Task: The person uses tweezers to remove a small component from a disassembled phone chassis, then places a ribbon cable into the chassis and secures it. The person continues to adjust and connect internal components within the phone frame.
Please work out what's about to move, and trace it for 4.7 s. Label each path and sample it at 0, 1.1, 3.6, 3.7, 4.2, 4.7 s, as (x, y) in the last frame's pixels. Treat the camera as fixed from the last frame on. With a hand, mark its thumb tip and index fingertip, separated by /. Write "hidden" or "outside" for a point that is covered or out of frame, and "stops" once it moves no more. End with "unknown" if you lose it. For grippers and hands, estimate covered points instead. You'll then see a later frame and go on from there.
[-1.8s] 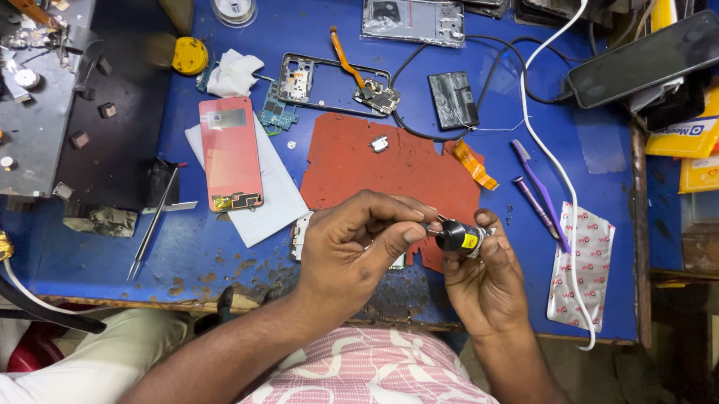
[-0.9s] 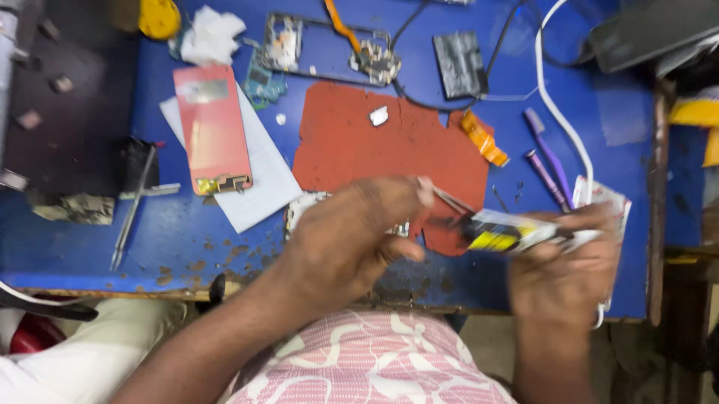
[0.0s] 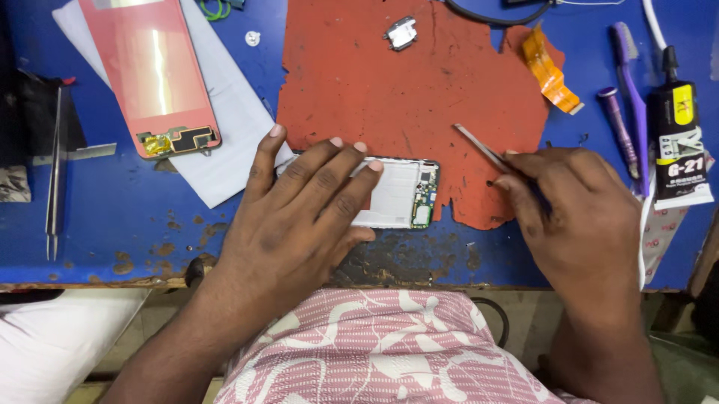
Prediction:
thin metal tweezers: (500, 163) (448, 210) hidden hidden (514, 164) (533, 179)
tiny phone component: hidden hidden hidden hidden (436, 193) (439, 220)
left hand: (370, 237)/(372, 168) (361, 232)/(378, 207) (363, 235)/(374, 188) (370, 240)/(375, 188) (391, 220)/(395, 192) (425, 227)/(435, 206)
right hand: (501, 179)/(518, 160) (463, 216)/(442, 200) (382, 8)/(396, 22) (416, 22)/(426, 34) (458, 186)/(478, 168) (459, 203)/(485, 188)

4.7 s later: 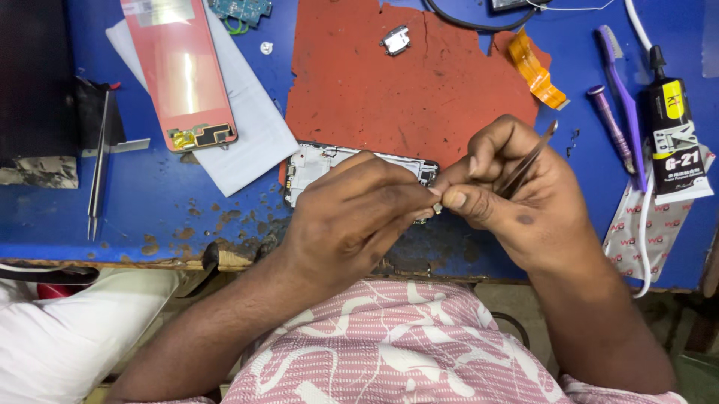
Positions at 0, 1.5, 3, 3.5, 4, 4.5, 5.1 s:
thin metal tweezers: (525, 166) (510, 198) (511, 218) (519, 217) (521, 213) (530, 148) (445, 199)
tiny phone component: (437, 208) (418, 209) (424, 191) (425, 189) (424, 184) hidden hidden
left hand: (424, 214)/(432, 194) (373, 202)/(382, 185) (394, 218)/(405, 190) (396, 221)/(406, 192) (393, 222)/(407, 191) (397, 228)/(404, 182) (391, 228)/(395, 183)
right hand: (458, 191)/(483, 176) (468, 214)/(487, 192) (474, 207)/(513, 197) (481, 207)/(521, 194) (484, 201)/(523, 195) (505, 158)/(531, 136) (443, 210)/(424, 187)

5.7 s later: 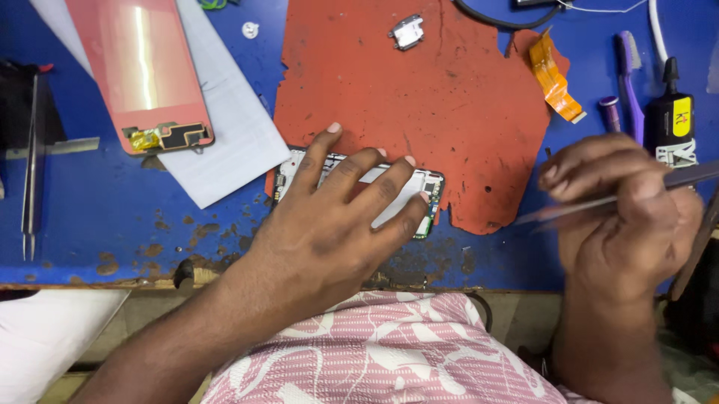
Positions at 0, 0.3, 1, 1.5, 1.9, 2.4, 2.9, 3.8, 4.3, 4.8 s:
thin metal tweezers: (612, 202) (591, 211) (548, 230) (544, 223) (525, 230) (515, 238) (528, 235) stops
left hand: (383, 243)/(412, 201) (391, 236)/(415, 197) (385, 244)/(420, 201) (386, 239)/(423, 202) (388, 237)/(419, 204) (374, 244)/(416, 204) (395, 236)/(416, 192) (394, 244)/(417, 205) (390, 236)/(406, 204) (398, 236)/(416, 204)
right hand: (644, 180)/(574, 203) (587, 203)/(552, 207) (500, 214)/(523, 213) (495, 209)/(512, 203) (471, 209)/(491, 205) (463, 216)/(484, 209) (471, 214)/(489, 207) stops

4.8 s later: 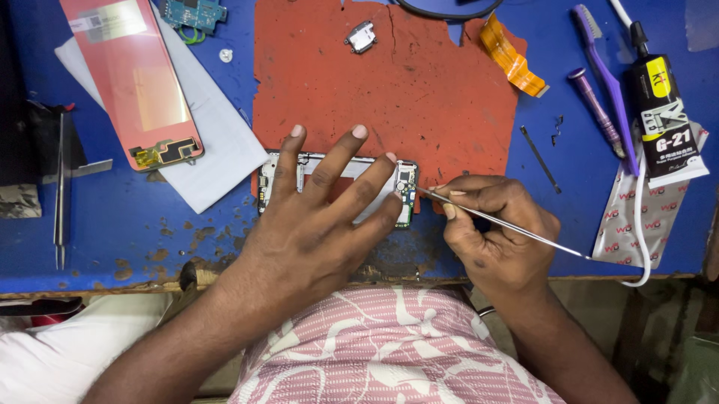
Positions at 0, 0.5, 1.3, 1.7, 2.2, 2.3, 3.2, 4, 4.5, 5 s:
thin metal tweezers: (503, 223) (505, 227) (519, 219) (516, 215) (539, 211) (543, 211) (632, 197) (473, 168) (464, 161) (466, 163)
narrow orange ribbon cable with connector: hidden hidden hidden hidden hidden hidden hidden outside outside (321, 1)
left hand: (377, 236)/(390, 204) (379, 242)/(396, 203) (378, 238)/(392, 206) (377, 236)/(389, 202) (364, 217)/(365, 203) (356, 209)/(362, 197) (261, 249)/(268, 242) (229, 149)/(225, 141) outside unknown
right hand: (450, 205)/(464, 201) (449, 208)/(463, 204) (462, 203)/(476, 198) (462, 202)/(482, 195) (482, 198)/(509, 199) (490, 198)/(515, 201) (584, 185)/(591, 182) (478, 182)/(490, 157) (475, 172)/(484, 156) (493, 166)/(501, 158)

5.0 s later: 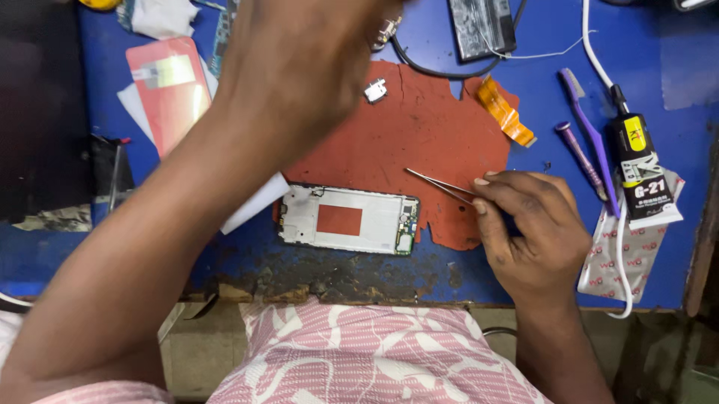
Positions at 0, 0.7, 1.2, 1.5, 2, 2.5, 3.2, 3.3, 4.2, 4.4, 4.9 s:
thin metal tweezers: (455, 190) (440, 182) stops
narrow orange ribbon cable with connector: (341, 63) (384, 236) (412, 240) (402, 238) (409, 215) (411, 211) (413, 205) (413, 206) (416, 213) (410, 216) (399, 176)
right hand: (480, 195)/(486, 188) (424, 253)/(453, 216) (435, 253)/(481, 219) (438, 252)/(481, 217) (431, 222)/(454, 195) (470, 212)/(482, 191) (458, 214)/(463, 197) (459, 216)/(459, 196) (441, 220)/(432, 198) (438, 216)/(427, 198) (449, 206)/(437, 193)

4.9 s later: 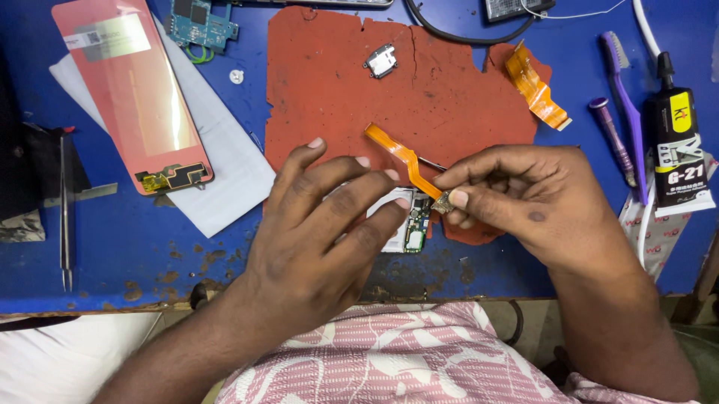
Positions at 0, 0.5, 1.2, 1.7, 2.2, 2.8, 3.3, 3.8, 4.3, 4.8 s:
narrow orange ribbon cable with connector: (409, 163) (480, 193) (380, 219) (378, 247) (387, 245) (404, 254) (415, 260) (385, 214) (377, 229) (382, 201)
left hand: (375, 228)/(399, 207) (411, 249)/(425, 202) (414, 222)/(420, 209) (400, 218)/(410, 201) (411, 219)/(418, 205) (395, 231)/(424, 201) (398, 230)/(425, 198) (393, 222)/(400, 201) (389, 230)/(396, 209) (367, 215)/(371, 190)
right hand: (462, 193)/(449, 179) (448, 232)/(469, 224) (463, 227)/(508, 222) (477, 208)/(494, 208) (461, 212)/(477, 210) (457, 217)/(459, 202) (442, 232)/(433, 204) (440, 231)/(429, 203) (432, 227)/(414, 199) (437, 235)/(419, 201)

